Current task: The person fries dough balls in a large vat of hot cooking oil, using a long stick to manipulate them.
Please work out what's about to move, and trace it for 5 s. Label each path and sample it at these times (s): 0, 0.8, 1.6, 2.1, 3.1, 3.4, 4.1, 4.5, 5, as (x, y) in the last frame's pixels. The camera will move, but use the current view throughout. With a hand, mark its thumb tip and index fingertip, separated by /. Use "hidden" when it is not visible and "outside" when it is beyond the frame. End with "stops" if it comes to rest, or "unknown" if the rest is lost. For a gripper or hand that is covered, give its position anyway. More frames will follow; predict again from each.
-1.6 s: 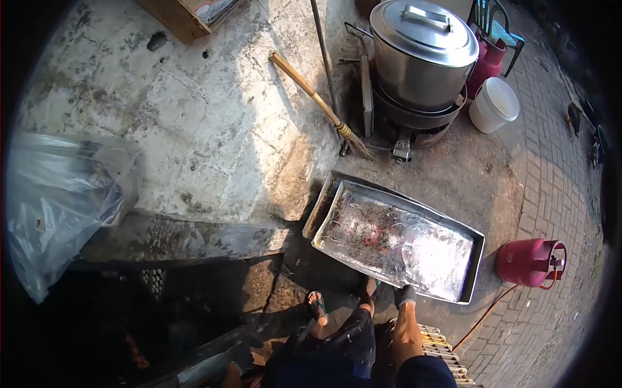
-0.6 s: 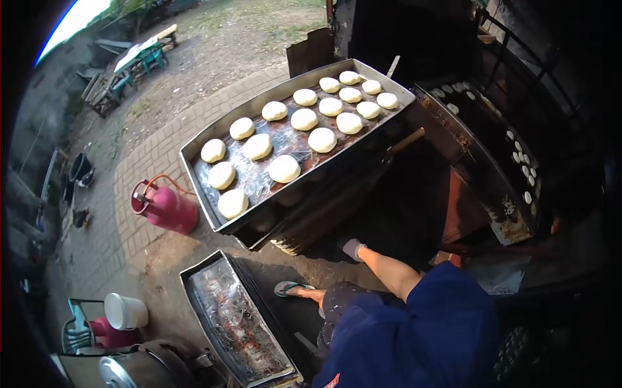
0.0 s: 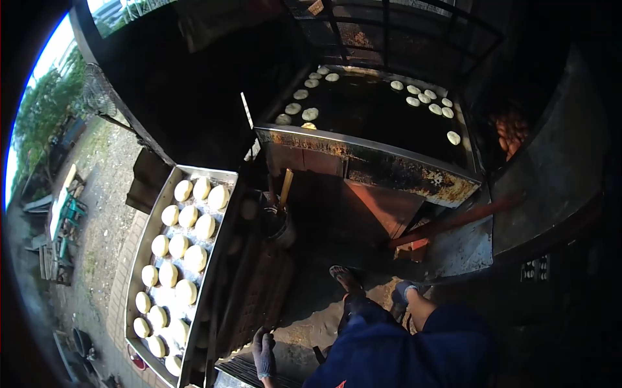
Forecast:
white dough ball: (201, 188) (198, 189) (383, 122) (419, 135) (417, 109) (417, 109) hidden hidden hidden
white dough ball: (188, 216) (190, 217) (334, 127) (308, 120) (325, 114) (325, 114) hidden hidden hidden
white dough ball: (183, 190) (183, 190) (183, 190) (183, 190) (335, 120) (420, 146) hidden hidden hidden
white dough ball: (170, 215) (170, 215) (170, 215) (170, 215) (295, 118) (350, 119) hidden hidden hidden
white dough ball: (219, 197) (219, 197) (219, 197) (219, 197) (219, 197) (218, 197) (217, 199) (264, 140) (420, 150)
white dough ball: (204, 227) (204, 227) (204, 227) (204, 227) (204, 227) (205, 227) (206, 226) (235, 162) (345, 120)
left hand: (265, 336)/(263, 329) (173, 211)/(173, 220) (335, 119)/(328, 112) (311, 108)/(299, 102) (296, 121)/(288, 116) (355, 119)/(344, 115) (197, 227)/(195, 233) (237, 162)/(229, 159) (353, 118)/(342, 115)
right hand: (399, 298)/(399, 297) (198, 182)/(202, 179) (382, 124)/(388, 119) (419, 125)/(429, 122) (335, 120)/(343, 113) (418, 143)/(424, 141) (215, 189)/(216, 189) (264, 142)/(266, 128) (418, 143)/(424, 142)

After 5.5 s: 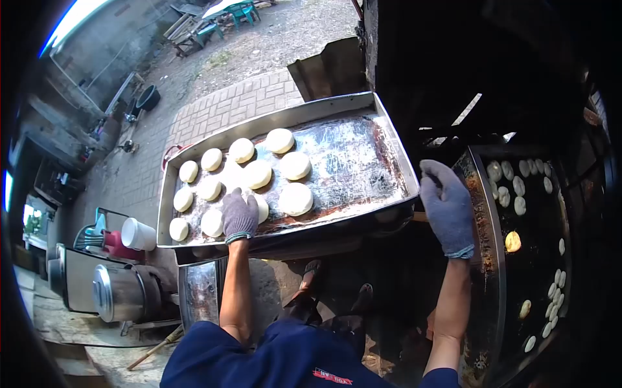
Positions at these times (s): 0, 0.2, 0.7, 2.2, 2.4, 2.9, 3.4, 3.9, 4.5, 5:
white dough ball: (295, 199) (292, 201) (519, 289) hidden hidden hidden hidden hidden hidden hidden
white dough ball: (256, 209) (258, 214) (504, 249) (526, 258) (526, 258) hidden hidden hidden hidden hidden
white dough ball: (294, 166) (294, 166) (294, 166) (442, 217) (516, 318) (511, 341) hidden hidden hidden hidden
white dough ball: (213, 222) (213, 222) (213, 222) (376, 204) (508, 257) hidden hidden hidden hidden hidden
white dough ball: (257, 175) (257, 175) (257, 175) (257, 175) (257, 175) (257, 175) (257, 175) (332, 185) (504, 350) hidden
white dough ball: (179, 229) (179, 229) (179, 229) (179, 229) (179, 229) (178, 228) (178, 227) (243, 210) (519, 262) hidden
left hand: (249, 196)/(237, 192) (257, 215)/(248, 212) (505, 256)/(508, 236) (376, 210)/(378, 193) (508, 262)/(512, 248) (530, 283)/(531, 266) (173, 219)/(171, 222) (243, 214)/(238, 195) (518, 270)/(523, 259) (300, 149)/(288, 143)
right hand: (430, 178)/(428, 164) (292, 203)/(305, 193) (520, 294)/(529, 292) (447, 221)/(456, 211) (519, 319)/(524, 319) (519, 339)/(523, 344) (302, 172)/(307, 163) (329, 189)/(344, 173) (508, 347)/(512, 350) (547, 231)/(557, 220)

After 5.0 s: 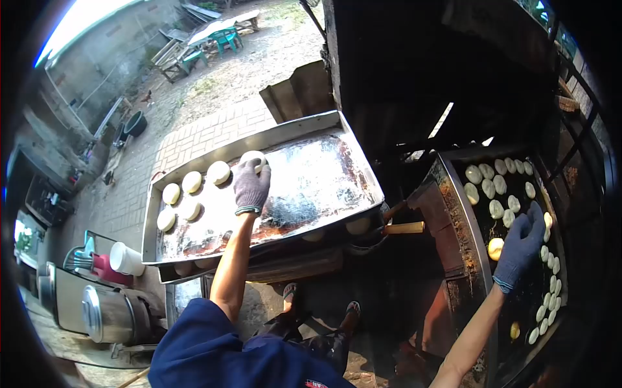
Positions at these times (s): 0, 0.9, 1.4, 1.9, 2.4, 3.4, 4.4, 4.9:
white dough ball: (253, 161) (471, 250) (505, 345) hidden hidden hidden hidden hidden
white dough ball: (219, 173) (454, 216) (512, 274) hidden hidden hidden hidden hidden
white dough ball: (190, 210) (190, 210) (190, 210) (190, 210) (187, 216) (502, 342) hidden hidden
white dough ball: (166, 219) (166, 219) (166, 219) (166, 219) (166, 223) (506, 263) hidden hidden
white dough ball: (191, 181) (191, 181) (191, 181) (191, 181) (191, 181) (191, 181) (183, 196) (453, 262)
white dough ball: (171, 193) (171, 193) (171, 193) (171, 193) (171, 193) (171, 193) (167, 200) (416, 213)
left hand: (267, 167)/(257, 162) (451, 224)/(451, 202) (513, 284)/(516, 266) (201, 179)/(194, 178) (167, 225)/(164, 224) (511, 270)/(511, 251) (169, 201)/(164, 197) (410, 216)/(418, 188)
right hand: (523, 216)/(533, 204) (469, 257)/(481, 251) (509, 342)/(510, 344) (415, 175)/(415, 156) (179, 217)/(191, 204) (507, 338)/(510, 340) (175, 199)/(187, 185) (455, 272)/(466, 262)

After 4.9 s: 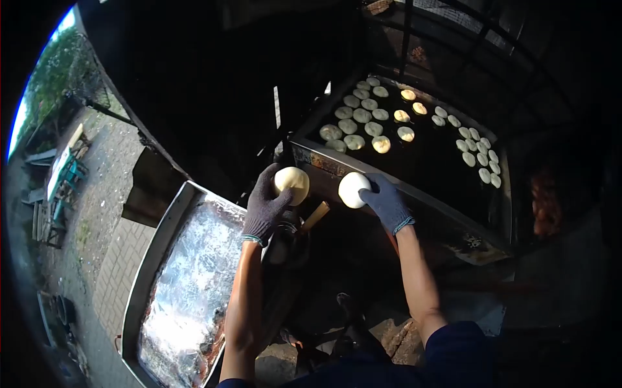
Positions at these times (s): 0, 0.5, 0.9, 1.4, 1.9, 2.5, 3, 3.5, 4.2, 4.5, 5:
rust-stained metal baking tray: (190, 291) (190, 291) (190, 291) (190, 291) (190, 291) (190, 291) (190, 291) (190, 291) (190, 291) (190, 291) (227, 339)
long wooden stick: hidden hidden hidden hidden (526, 247) (502, 221) (472, 204) (448, 188) (527, 250) (543, 253) hidden
white dough ball: (354, 189) (472, 211) (481, 196) (481, 196) (481, 196) (516, 201) (569, 262) (569, 262) (569, 262) (569, 262) hidden
white dough ball: (292, 184) (420, 169) (434, 168) (434, 168) (434, 168) (434, 168) (434, 168) (434, 157) (466, 174) (466, 174) hidden
left hand: (289, 191)/(278, 168) (423, 176)/(418, 162) (398, 221)/(384, 207) outside (196, 384)/(192, 378) (194, 368)/(195, 362) (196, 378)/(201, 370) (192, 380)/(199, 369) (185, 334)/(196, 325) (182, 350)/(192, 339) outside
right hand: (362, 193)/(364, 180) (469, 209)/(475, 205) (498, 195)/(499, 187) (402, 290)/(398, 285) (512, 257)/(517, 258) (497, 242)/(498, 237) (469, 229)/(470, 222) (446, 202)/(445, 200) (510, 261)/(516, 260) (499, 256)/(507, 247) (318, 354)/(317, 356)

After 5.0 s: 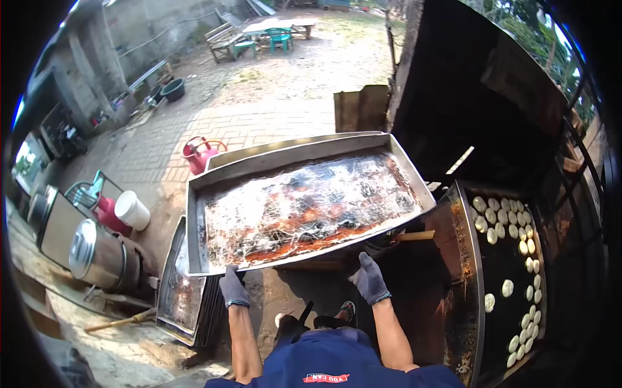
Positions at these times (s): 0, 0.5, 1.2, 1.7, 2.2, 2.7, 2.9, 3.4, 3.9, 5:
rust-stained metal baking tray: (306, 206) (242, 216) (189, 250) (190, 248) (204, 244) stops
white dough ball: hidden hidden hidden hidden (413, 150) (413, 150) (407, 158) (494, 201) (504, 304) hidden
white dough ball: hidden hidden hidden hidden (384, 154) (384, 154) (380, 162) (467, 177) (492, 220) (500, 224)
white dough ball: hidden hidden hidden hidden (404, 144) (404, 144) (404, 144) (404, 144) (404, 144) (478, 177)
white dough ball: hidden hidden hidden hidden (395, 129) (395, 129) (395, 129) (395, 129) (395, 129) (446, 149)
left hand: (232, 266)/(238, 270) (224, 299)/(233, 299) (196, 308)/(203, 308) (213, 300)/(216, 303) (206, 239)/(204, 242) (374, 137)/(367, 137) (380, 158)/(371, 161) (469, 173)/(468, 167) (498, 219)/(496, 210) (442, 153)/(439, 145)
right hand: (363, 259)/(356, 262) (300, 234)/(299, 225) (220, 240)/(226, 244) (220, 259)/(222, 263) (358, 248)/(360, 247) (421, 147)/(421, 147) (408, 151)/(410, 155) (493, 203)/(500, 205) (508, 300)/(510, 307) (471, 186)/(477, 186)

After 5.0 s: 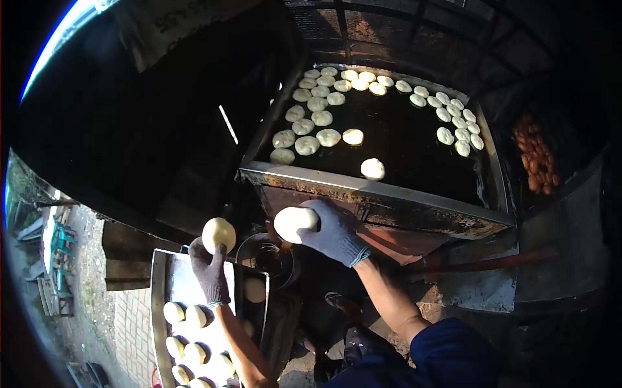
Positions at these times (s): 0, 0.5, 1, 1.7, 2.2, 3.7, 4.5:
long wooden stick: hidden (521, 202) (521, 202) (521, 202) (521, 202) (505, 209) hidden
white dough ball: (294, 224) (465, 190) (459, 184) (444, 170) hidden hidden hidden
white dough ball: (219, 235) (419, 163) hidden hidden hidden hidden hidden
white dough ball: (197, 316) (197, 316) (197, 316) (327, 238) (457, 190) hidden hidden
white dough ball: (173, 312) (173, 312) (199, 294) (260, 249) (414, 173) hidden hidden
left hand: (223, 246)/(208, 240) (421, 170)/(416, 159) (177, 303)/(170, 305) (263, 261)/(246, 253) (417, 179)/(411, 164) (257, 387)/(247, 380) outside
right hand: (302, 233)/(305, 211) (464, 187)/(467, 184) (287, 243)/(274, 233) (336, 250)/(340, 227) (459, 191)/(463, 187) (512, 244)/(514, 237) (342, 278)/(333, 267)

